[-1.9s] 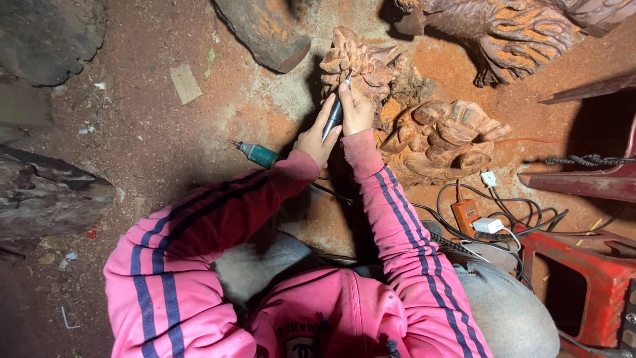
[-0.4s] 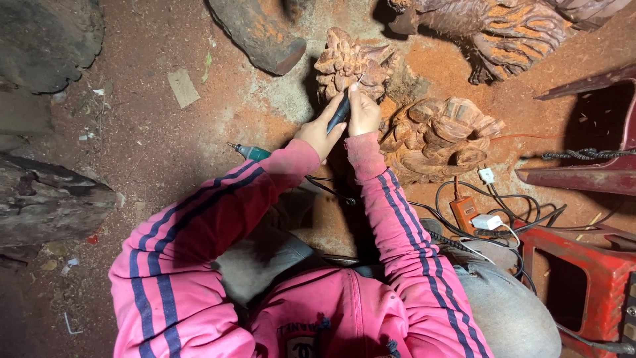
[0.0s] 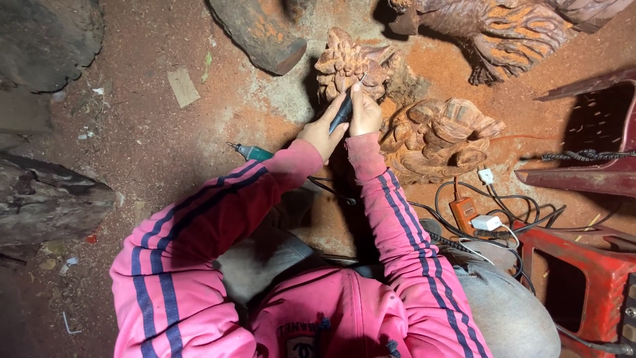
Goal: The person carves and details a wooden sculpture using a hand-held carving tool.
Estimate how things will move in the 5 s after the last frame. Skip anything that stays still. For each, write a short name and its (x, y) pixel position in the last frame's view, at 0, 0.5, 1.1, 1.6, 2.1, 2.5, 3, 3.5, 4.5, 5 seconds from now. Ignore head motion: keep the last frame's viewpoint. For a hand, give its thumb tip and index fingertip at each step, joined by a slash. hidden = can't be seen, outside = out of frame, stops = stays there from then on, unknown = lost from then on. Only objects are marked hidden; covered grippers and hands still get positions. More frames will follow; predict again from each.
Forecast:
black pen-style rotary carving tool: (344, 109) (347, 108) (332, 165) (337, 214) (358, 205) (385, 185) (392, 163) (386, 163) (383, 160) (380, 161)
left hand: (349, 128)/(347, 94) (351, 129)/(349, 93) (336, 181)/(328, 150) (337, 236)/(333, 205) (353, 216)/(352, 195) (386, 201)/(385, 173) (390, 183)/(390, 156) (382, 183)/(379, 158) (381, 186)/(374, 160) (378, 186)/(369, 161)
right hand: (356, 87)/(346, 108) (362, 85)/(351, 108) (337, 143)/(333, 161) (342, 196)/(338, 211) (360, 191)/(358, 205) (389, 170)/(387, 182) (386, 154)/(387, 155) (382, 155)/(382, 156) (378, 156)/(380, 155) (375, 157)/(380, 155)

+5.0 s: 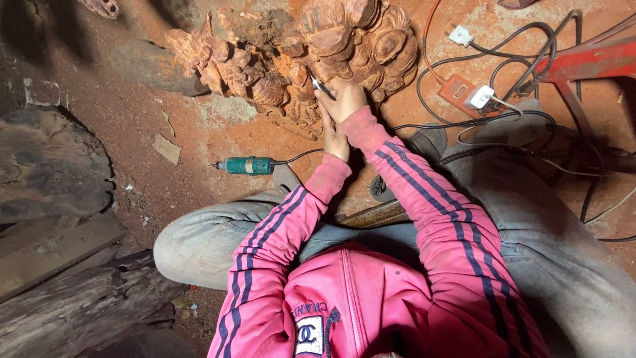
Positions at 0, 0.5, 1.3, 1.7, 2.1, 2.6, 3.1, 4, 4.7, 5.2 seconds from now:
black pen-style rotary carving tool: (327, 93) (326, 94) (326, 91) (327, 88) (322, 89) (321, 90) (327, 95) (320, 96) (327, 98) (342, 108)
left hand: (342, 118)/(317, 101) (343, 117)/(318, 99) (340, 114)/(316, 95) (340, 112)/(319, 90) (337, 113)/(314, 94) (335, 116)/(312, 97) (338, 117)/(317, 98) (343, 122)/(320, 101) (358, 124)/(337, 105) (356, 125)/(334, 108)
right hand: (317, 94)/(324, 87) (316, 94)/(321, 86) (319, 90)/(323, 87) (322, 88)/(324, 84) (318, 91)/(322, 85) (315, 91)/(320, 85) (316, 94)/(322, 87) (312, 97)/(316, 88) (319, 99)/(324, 90) (327, 106)/(333, 98)

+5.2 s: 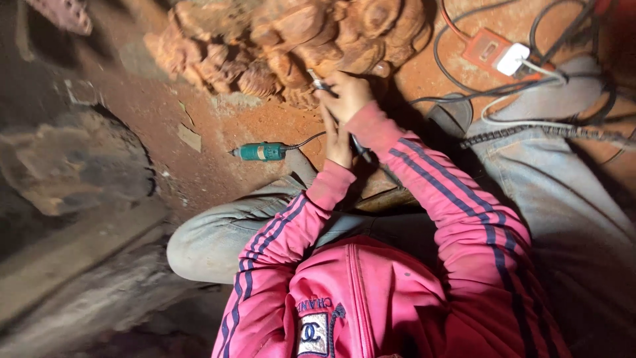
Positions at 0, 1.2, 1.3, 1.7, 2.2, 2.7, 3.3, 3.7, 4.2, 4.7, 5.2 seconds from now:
black pen-style rotary carving tool: (329, 95) (357, 135) (358, 132) (351, 128) (353, 127) (354, 130) (355, 129) (356, 131) (356, 128) (358, 133) (336, 125)
left hand: (345, 112)/(321, 96) (364, 144)/(355, 130) (363, 141)/(354, 127) (354, 140)/(344, 124) (355, 141)/(346, 126) (358, 141)/(348, 126) (357, 142)/(347, 128) (359, 143)/(349, 129) (357, 143)/(347, 128) (365, 142)/(356, 129) (351, 140)/(340, 124)
right hand: (314, 95)/(320, 85) (344, 123)/(357, 132) (346, 119)/(358, 128) (341, 113)/(356, 123) (345, 115)/(361, 122) (345, 117)/(359, 125) (348, 115)/(365, 122) (348, 119)/(364, 126) (350, 116)/(364, 123) (342, 124)/(357, 131) (320, 131)/(335, 134)

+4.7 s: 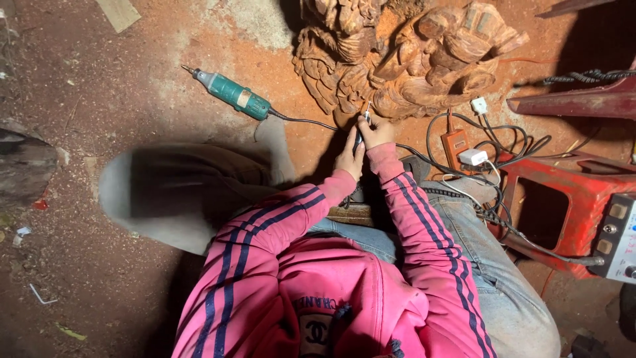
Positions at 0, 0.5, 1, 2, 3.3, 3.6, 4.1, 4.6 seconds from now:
black pen-style rotary carving tool: (362, 132) (374, 116) (368, 70) (334, 11) (344, 12) (348, 13) stops
left hand: (362, 143)/(356, 128) (373, 136)/(366, 117) (360, 91)/(357, 60) (336, 35)/(326, 14) (343, 45)/(338, 27) (346, 44)/(340, 22) (347, 44)/(343, 19) (349, 44)/(345, 19)
right hand: (360, 117)/(364, 130) (367, 111)/(370, 122) (370, 47)/(368, 72) outside/(339, 19) outside/(353, 25) outside/(355, 26) outside/(360, 27) outside/(360, 27)

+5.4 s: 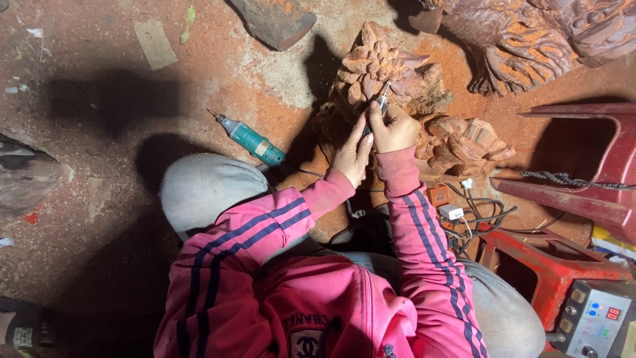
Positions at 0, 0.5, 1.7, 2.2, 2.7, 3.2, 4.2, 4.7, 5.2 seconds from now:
black pen-style rotary carving tool: (375, 113) (379, 111) (367, 108) (365, 108) (360, 119) (356, 115) stops
left hand: (368, 137)/(367, 117) (374, 132)/(371, 110) (364, 132)/(359, 113) (362, 131)/(356, 113) (356, 143)/(352, 128) (353, 138)/(348, 124) (352, 130)/(348, 118) stops
right hand: (377, 104)/(379, 127) (385, 98)/(380, 121) (366, 97)/(373, 118) (365, 96)/(371, 116) (356, 112)/(366, 132) (350, 109)/(360, 130) (351, 102)/(360, 124) stops

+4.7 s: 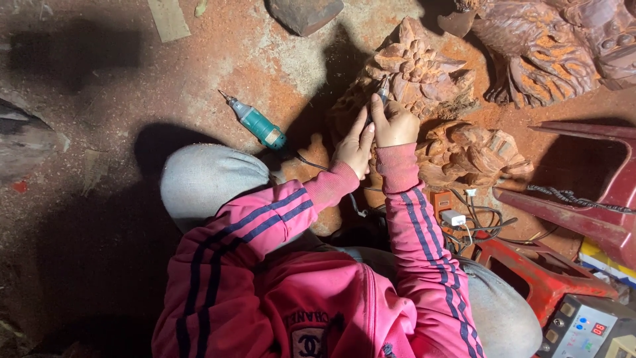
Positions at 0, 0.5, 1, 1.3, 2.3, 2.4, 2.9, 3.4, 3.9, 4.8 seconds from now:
black pen-style rotary carving tool: (377, 105) (376, 108) (374, 118) (383, 133) (393, 131) (393, 130) (392, 130) (392, 135) (389, 133) (390, 142)
left hand: (371, 128)/(368, 112) (371, 128)/(367, 113) (366, 141)/(363, 123) (373, 152)/(376, 130) (385, 149)/(389, 126) (384, 148)/(387, 125) (383, 146)/(386, 124) (390, 150)/(392, 124) (381, 151)/(382, 131) (386, 159)/(389, 134)
right hand: (377, 97)/(378, 121) (376, 98)/(378, 122) (373, 110)/(378, 132) (387, 121)/(379, 139) (399, 117)/(388, 136) (398, 117)/(387, 138) (398, 117)/(388, 137) (398, 120)/(388, 139) (393, 122)/(386, 139) (397, 126)/(388, 146)

